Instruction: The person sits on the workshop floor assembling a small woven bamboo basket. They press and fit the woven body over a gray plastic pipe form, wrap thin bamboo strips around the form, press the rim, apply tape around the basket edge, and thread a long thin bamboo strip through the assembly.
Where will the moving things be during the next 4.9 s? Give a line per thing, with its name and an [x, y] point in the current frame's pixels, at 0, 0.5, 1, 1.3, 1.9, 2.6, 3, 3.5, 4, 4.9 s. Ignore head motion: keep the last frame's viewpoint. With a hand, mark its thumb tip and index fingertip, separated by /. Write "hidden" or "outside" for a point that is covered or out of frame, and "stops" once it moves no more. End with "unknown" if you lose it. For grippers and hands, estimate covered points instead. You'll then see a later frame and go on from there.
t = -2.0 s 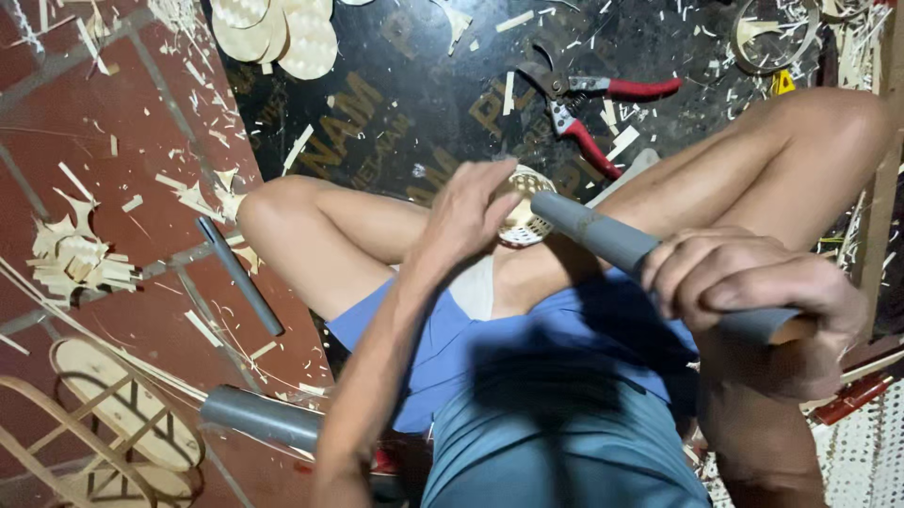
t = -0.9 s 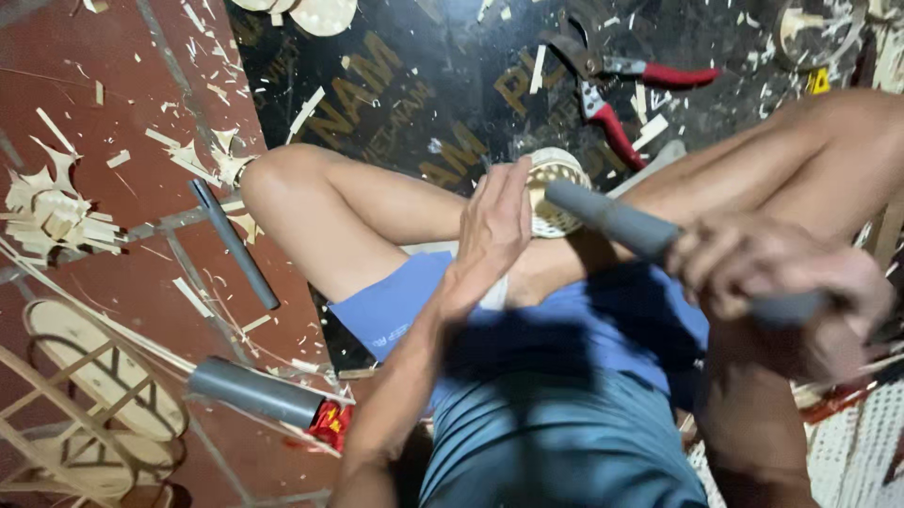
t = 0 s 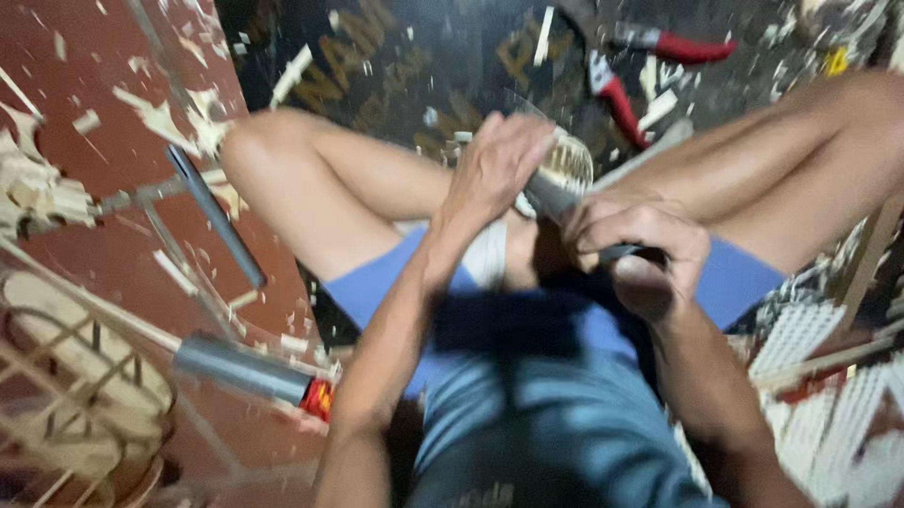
small woven bamboo basket: [561, 169] [553, 168] [555, 169] [554, 170] [563, 177] [574, 166] [484, 134] [406, 164] [389, 191] [418, 123]
long gray plastic pipe: [572, 216] [649, 230] [596, 213] [587, 197] [708, 236] [649, 193] outside outside [721, 3] outside
left hand: [548, 142]/[552, 127] [565, 155]/[555, 141] [527, 170]/[525, 144] [526, 166]/[524, 141] [539, 174]/[541, 158] [546, 170]/[543, 145] [458, 118]/[476, 102] [408, 136]/[433, 115] [376, 158]/[413, 135] [434, 153]/[456, 140]
right hand: [641, 257]/[596, 242] [799, 307]/[711, 280] [650, 251]/[631, 252] [639, 230]/[617, 221] [752, 330]/[744, 302] [712, 250]/[671, 224] [699, 106]/[727, 59] [545, 86]/[542, 30] [542, 46]/outside outside

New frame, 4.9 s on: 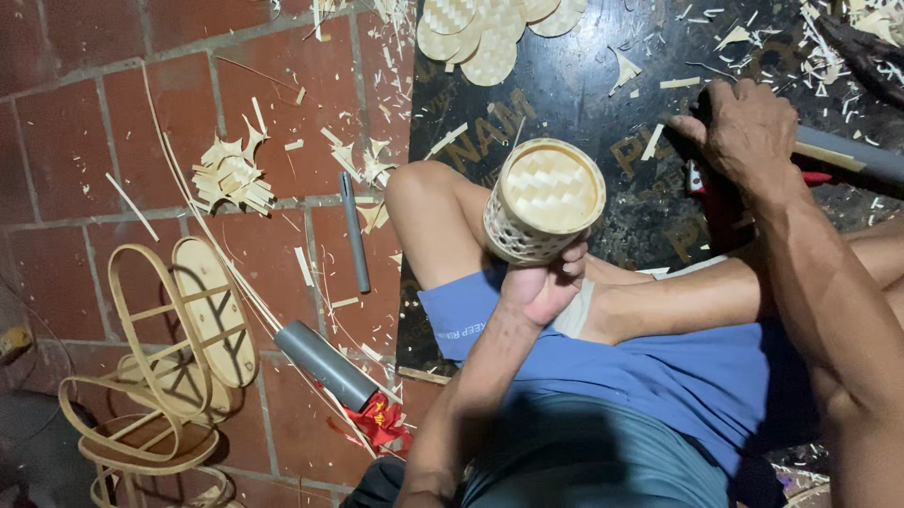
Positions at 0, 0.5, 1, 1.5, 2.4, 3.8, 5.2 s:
small woven bamboo basket: [544, 202] [562, 208] [624, 255] [637, 263] [639, 259] [650, 246] [650, 251]
long gray plastic pipe: [840, 155] [872, 158] [805, 330] [721, 211] [666, 235] [717, 260] [757, 336]
left hand: [551, 228]/[572, 222] [538, 207]/[542, 183] [628, 230]/[646, 203] [632, 239]/[642, 229] [637, 231]/[636, 234] [646, 231]/[640, 216] [637, 234]/[647, 216]
right hand: [664, 120]/[712, 98] [709, 105]/[746, 103] outside [761, 278]/[740, 314] [709, 303]/[697, 327] [803, 309]/[783, 338] outside

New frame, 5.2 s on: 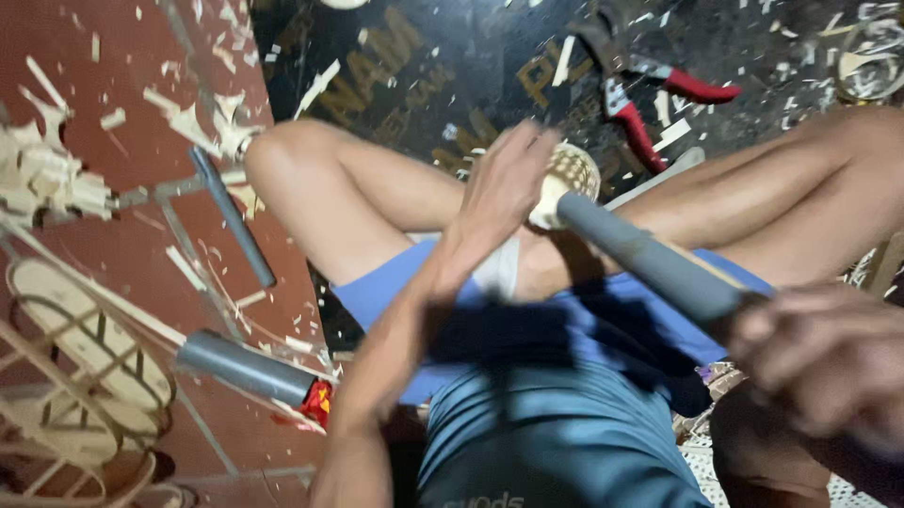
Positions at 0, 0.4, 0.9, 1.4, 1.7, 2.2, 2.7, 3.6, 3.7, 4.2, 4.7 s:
small woven bamboo basket: [565, 181] [571, 189] [572, 188] [566, 194] [562, 196] [554, 208] [588, 315] [556, 306] [555, 303] [570, 255] [564, 266]
long gray plastic pipe: [675, 279] [659, 265] [607, 231] [658, 263] [625, 238] [707, 150] [764, 88] [725, 136] stops
left hand: [549, 163]/[557, 141] [547, 182]/[553, 158] [550, 170]/[557, 150] [535, 201]/[532, 172] [529, 204]/[526, 184] [510, 195]/[514, 183] [543, 301]/[536, 276] [515, 332]/[500, 241] [528, 373]/[501, 263] [570, 325]/[502, 176] [559, 317]/[528, 204]
right hand: [859, 417]/[809, 399] [791, 402]/[765, 391] [735, 315]/[670, 300] [770, 322]/[726, 342] [719, 301]/[668, 291] [735, 177]/[770, 158] [614, 142]/[639, 94] [619, 262]/[610, 235] [610, 274]/[601, 245] [628, 253]/[613, 180] [615, 339]/[600, 191]

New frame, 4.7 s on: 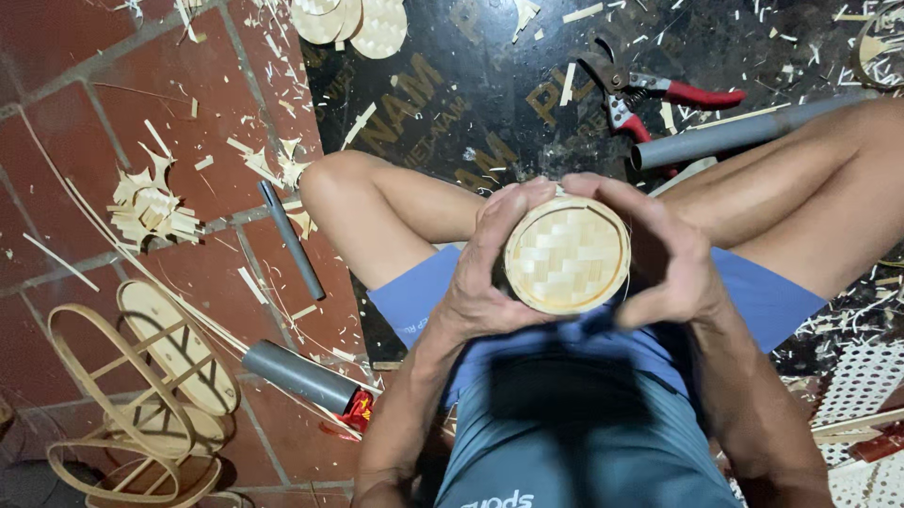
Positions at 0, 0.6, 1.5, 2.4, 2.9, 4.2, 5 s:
small woven bamboo basket: [566, 255] [562, 270] [522, 135] [531, 120] [539, 121] [543, 129] [538, 130]
left hand: [573, 311]/[523, 196] [567, 319]/[543, 209] [502, 65]/[468, 84] [508, 141]/[489, 116] [525, 123]/[493, 93] [511, 108]/[511, 109] [523, 96]/[516, 102]
right hand: [619, 322]/[596, 184] [575, 321]/[577, 209] [594, 91]/[599, 62] [551, 124]/[555, 96] [548, 118]/[558, 70] [566, 90]/[556, 81] [539, 96]/[554, 94]

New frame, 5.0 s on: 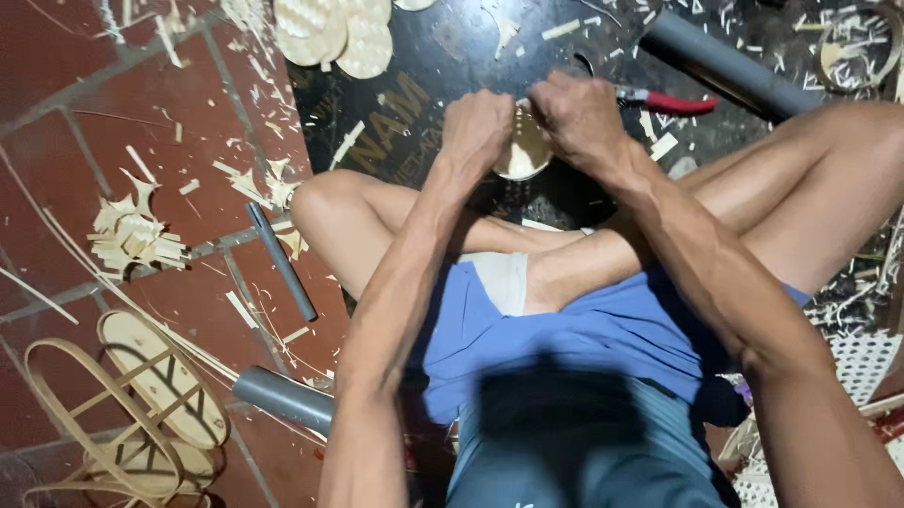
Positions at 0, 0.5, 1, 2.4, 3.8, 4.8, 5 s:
small woven bamboo basket: [523, 140] [520, 143] [521, 146] [518, 149] [522, 126] [512, 139] [515, 161]
left hand: [506, 108]/[500, 115] [497, 150]/[488, 129] [498, 155]/[487, 137] [488, 163]/[484, 148] [494, 125]/[494, 102] [498, 143]/[466, 113] [480, 160]/[470, 135]
right hand: [522, 106]/[537, 104] [546, 146]/[540, 124] [546, 149]/[545, 128] [547, 150]/[544, 140] [557, 89]/[552, 93] [529, 151]/[539, 100] [536, 173]/[528, 130]

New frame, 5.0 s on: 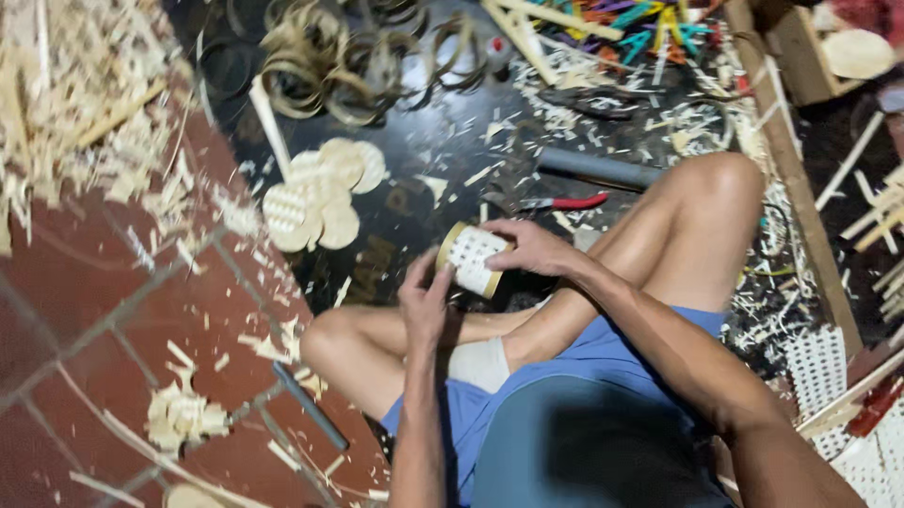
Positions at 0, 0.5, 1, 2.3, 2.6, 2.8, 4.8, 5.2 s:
small woven bamboo basket: [473, 260] [426, 257] [490, 243] [469, 279] [469, 285] [470, 291] [468, 316] [486, 300]
yellow tape measure: hidden [761, 282] [810, 249] [620, 286] [624, 296] [624, 298] [623, 309] hidden
left hand: [445, 267]/[432, 248] [415, 277]/[409, 266] [462, 267]/[461, 252] [433, 306]/[421, 286] [431, 312]/[418, 291] [430, 312]/[420, 290] [426, 331]/[415, 308] [448, 292]/[446, 276]
right hand: [490, 266]/[475, 233] [741, 248]/[755, 233] [791, 242]/[804, 231] [600, 293]/[596, 274] [601, 303]/[599, 285] [601, 301]/[600, 283] [610, 311]/[605, 289] [768, 248]/[779, 235]

